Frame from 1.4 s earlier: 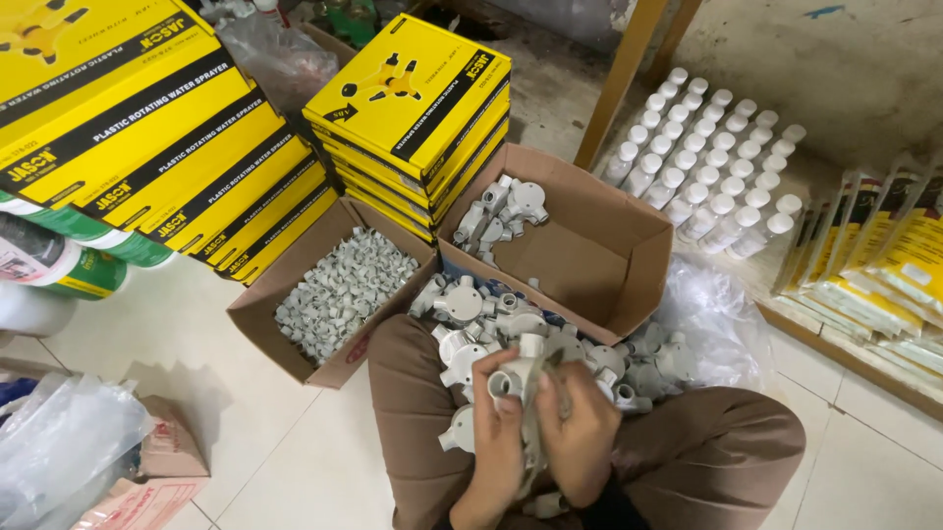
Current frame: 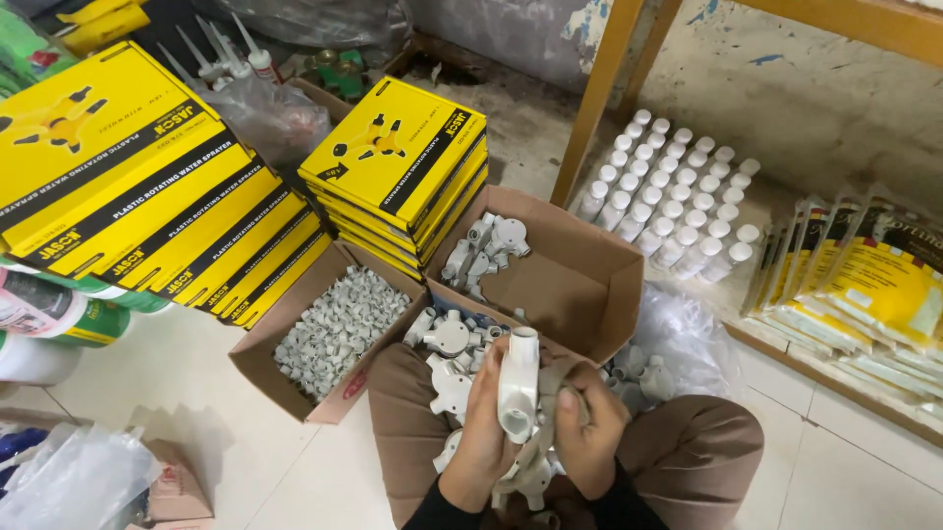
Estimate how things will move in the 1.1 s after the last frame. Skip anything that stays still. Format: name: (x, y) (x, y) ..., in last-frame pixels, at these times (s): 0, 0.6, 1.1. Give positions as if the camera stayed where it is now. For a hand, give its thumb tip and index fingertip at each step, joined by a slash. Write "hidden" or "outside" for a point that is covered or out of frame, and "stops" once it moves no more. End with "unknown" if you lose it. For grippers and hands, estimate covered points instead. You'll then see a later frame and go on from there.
white plastic conduit junction box: (519, 386) (523, 410) (525, 375)
gray-brown wiping cloth: (554, 400) (565, 393) (571, 414)
left hand: (495, 358)/(522, 345) (521, 366)/(541, 368) (500, 375)/(491, 328)
right hand: (575, 394)/(567, 394) (540, 404)/(576, 373) (618, 368)/(583, 341)

